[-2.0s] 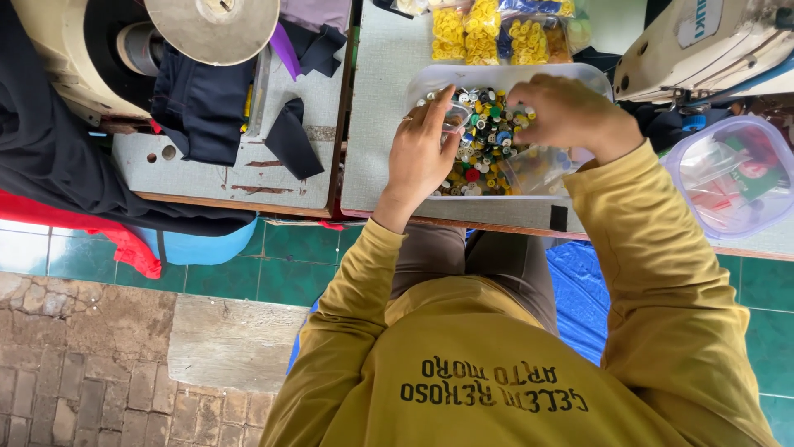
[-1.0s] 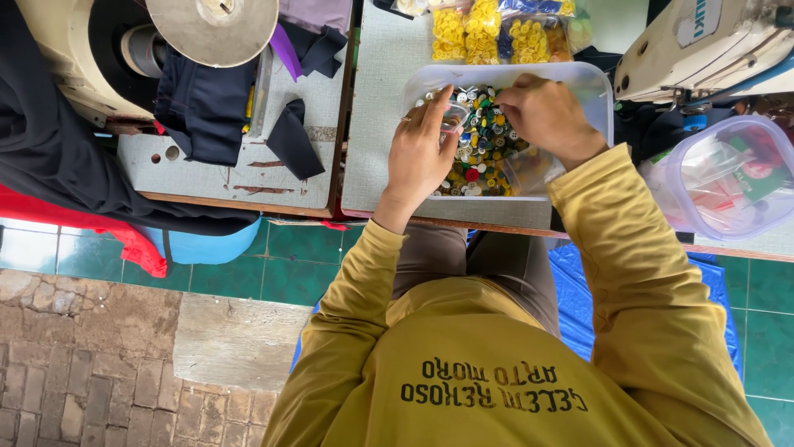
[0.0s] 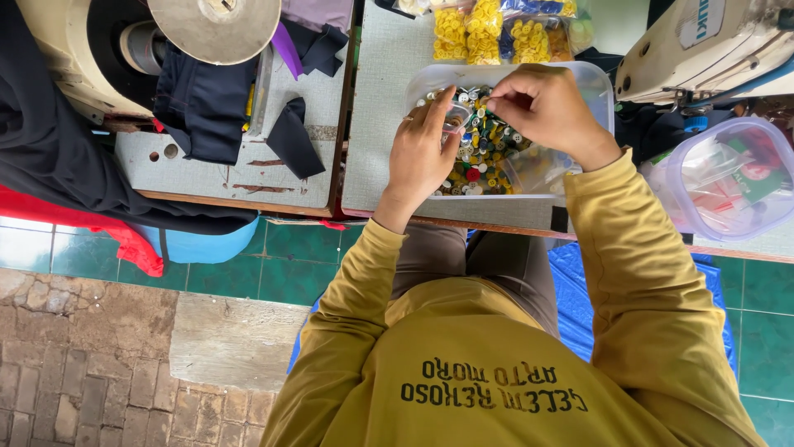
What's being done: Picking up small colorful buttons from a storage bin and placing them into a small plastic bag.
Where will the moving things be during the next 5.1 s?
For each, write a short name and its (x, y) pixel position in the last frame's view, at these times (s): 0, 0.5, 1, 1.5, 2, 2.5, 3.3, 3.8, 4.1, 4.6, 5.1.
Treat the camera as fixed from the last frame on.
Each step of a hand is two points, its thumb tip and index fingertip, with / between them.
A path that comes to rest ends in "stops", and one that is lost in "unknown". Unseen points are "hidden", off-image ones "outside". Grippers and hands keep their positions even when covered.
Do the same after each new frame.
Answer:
small clear plastic bag: (455, 117) (458, 118) (452, 113) (442, 107) (444, 108) (445, 108) (447, 109) (448, 112) (438, 108) stops
left hand: (457, 131)/(452, 88) (461, 131)/(454, 89) (456, 124)/(448, 86) (448, 118)/(426, 72) (449, 121)/(431, 76) (449, 123)/(433, 75) (451, 120)/(436, 75) (454, 120)/(440, 78) (429, 121)/(430, 77) stops
right hand: (488, 102)/(491, 103) (504, 133)/(497, 138) (496, 123)/(478, 110) (499, 128)/(471, 130) (556, 116)/(548, 119) (561, 107)/(535, 98) (533, 86)/(527, 94) (457, 97)/(449, 103) (497, 109)/(449, 110) (471, 106)/(454, 106) (491, 119)/(478, 110)

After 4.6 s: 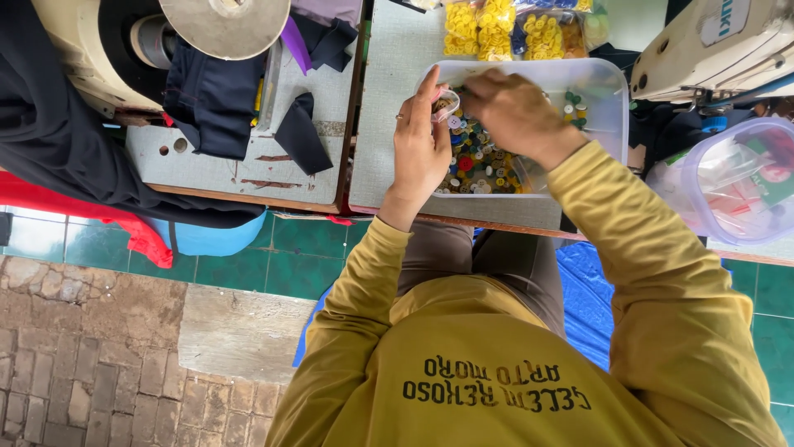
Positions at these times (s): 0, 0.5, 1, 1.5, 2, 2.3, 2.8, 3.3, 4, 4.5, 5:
small clear plastic bag: (444, 104) (445, 105) (444, 105) (441, 105) (441, 103) (436, 100) (437, 96) (448, 101) (457, 105) stops
left hand: (438, 117)/(435, 72) (439, 118)/(436, 74) (436, 120)/(435, 74) (437, 116)/(431, 72) (435, 115)/(431, 69) (432, 107)/(420, 67) (432, 108)/(421, 62) (444, 113)/(440, 67) (454, 117)/(449, 71) (460, 118)/(450, 72) (460, 120)/(455, 74)
right hand: (482, 104)/(465, 104) (502, 117)/(489, 109) (493, 130)/(485, 146) (460, 121)/(466, 112) (441, 156)/(439, 154) (438, 154)/(443, 159) (458, 152)/(461, 157) (473, 151)/(472, 153) (497, 94)/(488, 109) (506, 152)/(502, 153) (470, 105)/(468, 92)

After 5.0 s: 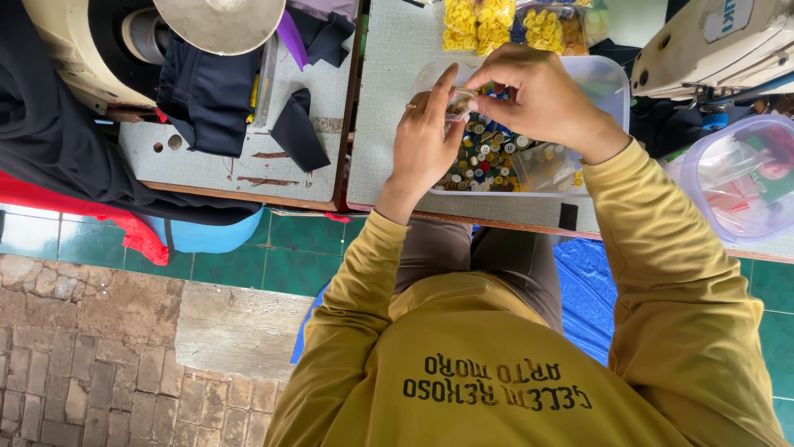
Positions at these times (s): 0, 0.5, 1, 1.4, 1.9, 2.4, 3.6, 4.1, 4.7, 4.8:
right hand: (470, 101)/(467, 88) (499, 138)/(496, 130) (474, 94)/(467, 78) (474, 129)/(479, 130) (477, 133)/(478, 133) (468, 85)/(474, 82) (491, 121)/(485, 119) (501, 105)/(487, 104) (485, 122)/(484, 124) (485, 123)/(477, 122)

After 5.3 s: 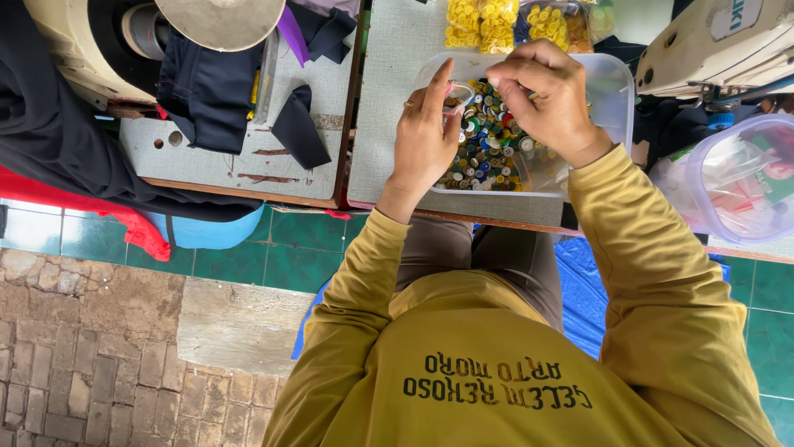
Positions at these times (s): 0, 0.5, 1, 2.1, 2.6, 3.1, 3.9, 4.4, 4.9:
right hand: (498, 71)/(489, 72) (489, 123)/(479, 134) (474, 127)/(469, 128) (478, 77)/(470, 72) (485, 103)/(488, 101) (504, 102)/(497, 108) (483, 129)/(481, 134) (503, 79)/(490, 79) (507, 94)/(484, 95)

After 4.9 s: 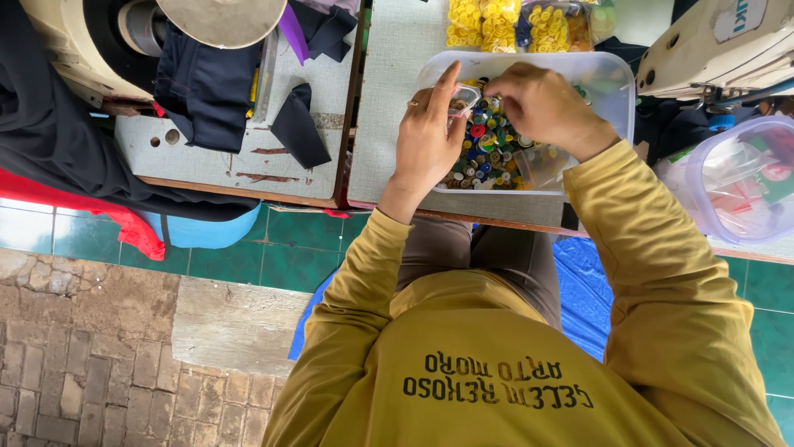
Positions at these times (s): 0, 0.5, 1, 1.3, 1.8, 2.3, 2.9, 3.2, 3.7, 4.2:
right hand: (508, 95)/(485, 95) (490, 113)/(486, 113) (513, 106)/(504, 105) (503, 110)/(500, 113) (478, 80)/(476, 70) (488, 115)/(478, 108) (495, 104)/(490, 101) (469, 90)/(472, 87) (509, 107)/(486, 98) (521, 104)/(498, 109)

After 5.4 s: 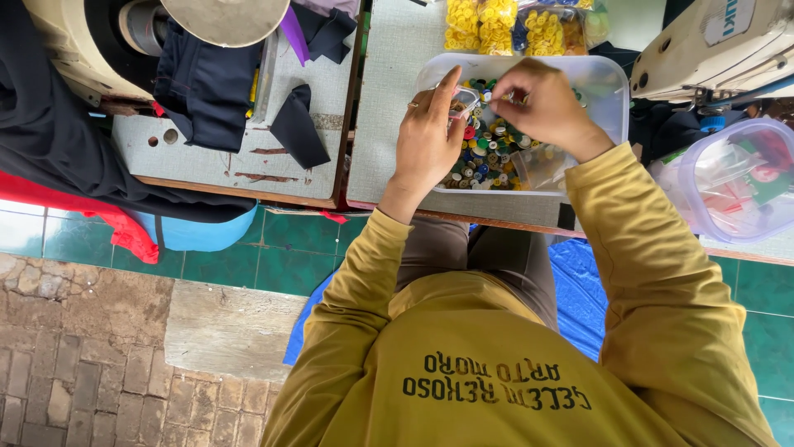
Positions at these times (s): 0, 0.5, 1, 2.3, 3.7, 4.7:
right hand: (491, 101)/(493, 102) (503, 101)/(495, 108) (516, 83)/(503, 79) (513, 116)/(516, 113) (496, 101)/(489, 108) (500, 78)/(491, 91)

